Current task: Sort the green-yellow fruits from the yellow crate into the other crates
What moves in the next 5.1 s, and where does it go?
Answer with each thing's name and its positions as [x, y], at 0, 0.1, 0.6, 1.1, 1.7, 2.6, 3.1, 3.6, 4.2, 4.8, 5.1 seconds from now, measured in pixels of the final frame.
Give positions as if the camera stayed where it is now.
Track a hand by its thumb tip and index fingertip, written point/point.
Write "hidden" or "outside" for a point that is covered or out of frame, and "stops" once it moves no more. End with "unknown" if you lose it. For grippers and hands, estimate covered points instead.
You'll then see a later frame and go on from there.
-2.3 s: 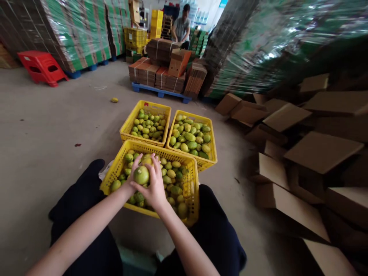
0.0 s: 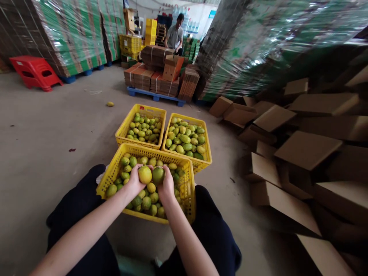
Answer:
round green fruit: [158, 175] [159, 174] [168, 164] [168, 161] [169, 162] [165, 172] [164, 175] [164, 175] [166, 172] [163, 178] [164, 174]
yellow striped fruit: [145, 175] [145, 172] [150, 158] [150, 157] [149, 160] [145, 167] [147, 170] [147, 170] [146, 164] [143, 170] [143, 166]
left hand: [144, 164]/[148, 163] [143, 164]/[148, 161] [151, 155]/[151, 153] [157, 163]/[150, 150] [143, 160]/[149, 149] [141, 157]/[146, 150] [150, 160]/[154, 150] [147, 160]/[148, 154] [141, 154]/[148, 150] [142, 156]/[142, 160] [141, 157]/[145, 151]
right hand: [163, 164]/[160, 167] [162, 162]/[161, 164] [166, 166]/[170, 160] [160, 165]/[171, 156] [172, 164]/[172, 157] [173, 163]/[170, 161] [169, 168]/[166, 155] [168, 168]/[164, 157] [174, 161]/[168, 161] [171, 159]/[163, 166] [172, 159]/[167, 162]

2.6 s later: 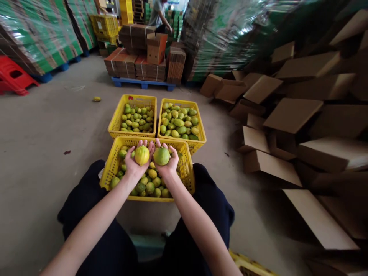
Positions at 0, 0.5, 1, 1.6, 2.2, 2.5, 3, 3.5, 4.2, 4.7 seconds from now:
round green fruit: [162, 156] [161, 159] [161, 159] [163, 157] [160, 162] [161, 159] [162, 154] [158, 155] [201, 154] [181, 169]
yellow striped fruit: [142, 155] [144, 158] [144, 158] [143, 153] [140, 158] [140, 155] [140, 154] [131, 153] [152, 197] hidden
left hand: [137, 147]/[140, 140] [145, 148]/[148, 138] [143, 148]/[143, 142] [136, 144]/[142, 139] [137, 146]/[137, 149] [137, 146]/[139, 140] [136, 147]/[138, 140] [126, 148]/[129, 140] [154, 183]/[159, 185] [135, 158]/[143, 160]
right hand: [168, 146]/[165, 146] [164, 152]/[160, 140] [164, 152]/[158, 142] [169, 145]/[163, 145] [166, 143]/[159, 151] [167, 143]/[162, 147] [169, 146]/[164, 142] [166, 147]/[160, 142] [206, 150]/[201, 142] [181, 161]/[177, 160]

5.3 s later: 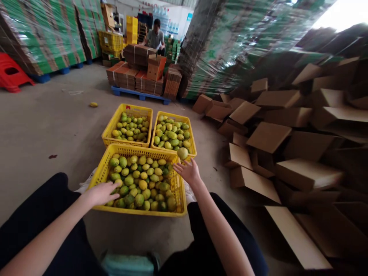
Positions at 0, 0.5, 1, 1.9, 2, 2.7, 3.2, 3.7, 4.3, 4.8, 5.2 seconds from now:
large yellow-green fruit: hidden hidden hidden [123, 173] [115, 166] [134, 161] [139, 170] [137, 164] [134, 169] [134, 165] [132, 167]
left hand: [118, 193]/[119, 183] [111, 194]/[111, 187] unknown
right hand: [184, 160]/[178, 160] [169, 182]/[166, 183] [157, 189]/[159, 184] [125, 195]/[128, 189] [123, 204]/[126, 197] [149, 171]/[155, 161] [149, 168]/[155, 156] [151, 170]/[156, 158] [152, 165]/[150, 168] [153, 163]/[150, 167] [152, 166]/[151, 163]

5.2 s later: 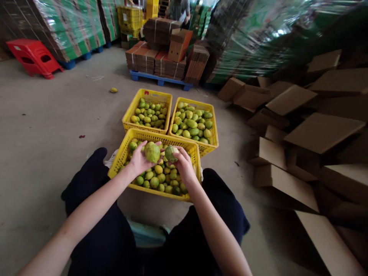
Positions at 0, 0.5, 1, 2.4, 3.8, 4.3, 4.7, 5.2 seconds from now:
large yellow-green fruit: [152, 152] [150, 160] [152, 163] [178, 150] [178, 149] [182, 155] [174, 159] [170, 161]
small ridged green fruit: [171, 153] [159, 150] [157, 145] [160, 146] [161, 146] [154, 153] [148, 150] [151, 149]
left hand: [149, 141]/[161, 143] [150, 148]/[153, 147] [157, 142]/[155, 135] [163, 156]/[162, 138] [163, 156]/[161, 139] [154, 138]/[159, 147] [144, 140]/[153, 144] [150, 141]/[155, 143]
right hand: [173, 152]/[172, 150] [152, 161]/[154, 146] [152, 168]/[150, 154] [174, 157]/[179, 145] [172, 157]/[183, 144] [188, 143]/[179, 147] [180, 146]/[172, 150] [174, 148]/[169, 151]

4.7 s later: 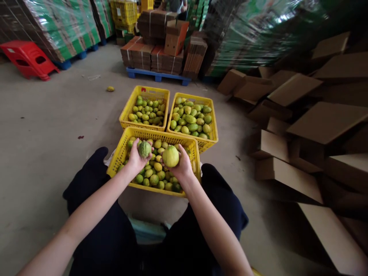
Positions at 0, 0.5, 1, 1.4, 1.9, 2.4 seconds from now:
large yellow-green fruit: [171, 156] [167, 158] [171, 160] [170, 158] [175, 151] [172, 146]
small ridged green fruit: [144, 149] [147, 147] [148, 154] [147, 151] [152, 150] [156, 143]
left hand: [140, 139]/[148, 142] [146, 139]/[151, 140] [145, 138]/[151, 149] [145, 136]/[152, 145] [152, 141]/[157, 149] [159, 150]/[157, 134]
right hand: [176, 143]/[168, 147] [170, 145]/[166, 148] [178, 144]/[170, 151] [180, 144]/[170, 149] [179, 143]/[171, 144] [164, 152]/[175, 139]

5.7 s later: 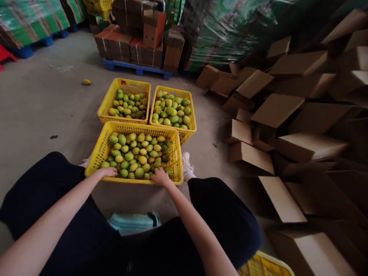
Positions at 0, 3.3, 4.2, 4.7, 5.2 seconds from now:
dark green oval fruit: hidden [137, 140] [147, 127] [149, 128] [140, 126]
pale yellow-green fruit: hidden [153, 148] [164, 137] [165, 132] [157, 132]
left hand: [120, 175]/[118, 175] [139, 146]/[139, 137] [146, 125]/[151, 122] [148, 133]/[150, 121] [137, 121]/[144, 124]
right hand: [152, 176]/[153, 172] [149, 135]/[146, 141] [167, 130]/[165, 129] [171, 125]/[165, 124] [152, 132]/[157, 127]

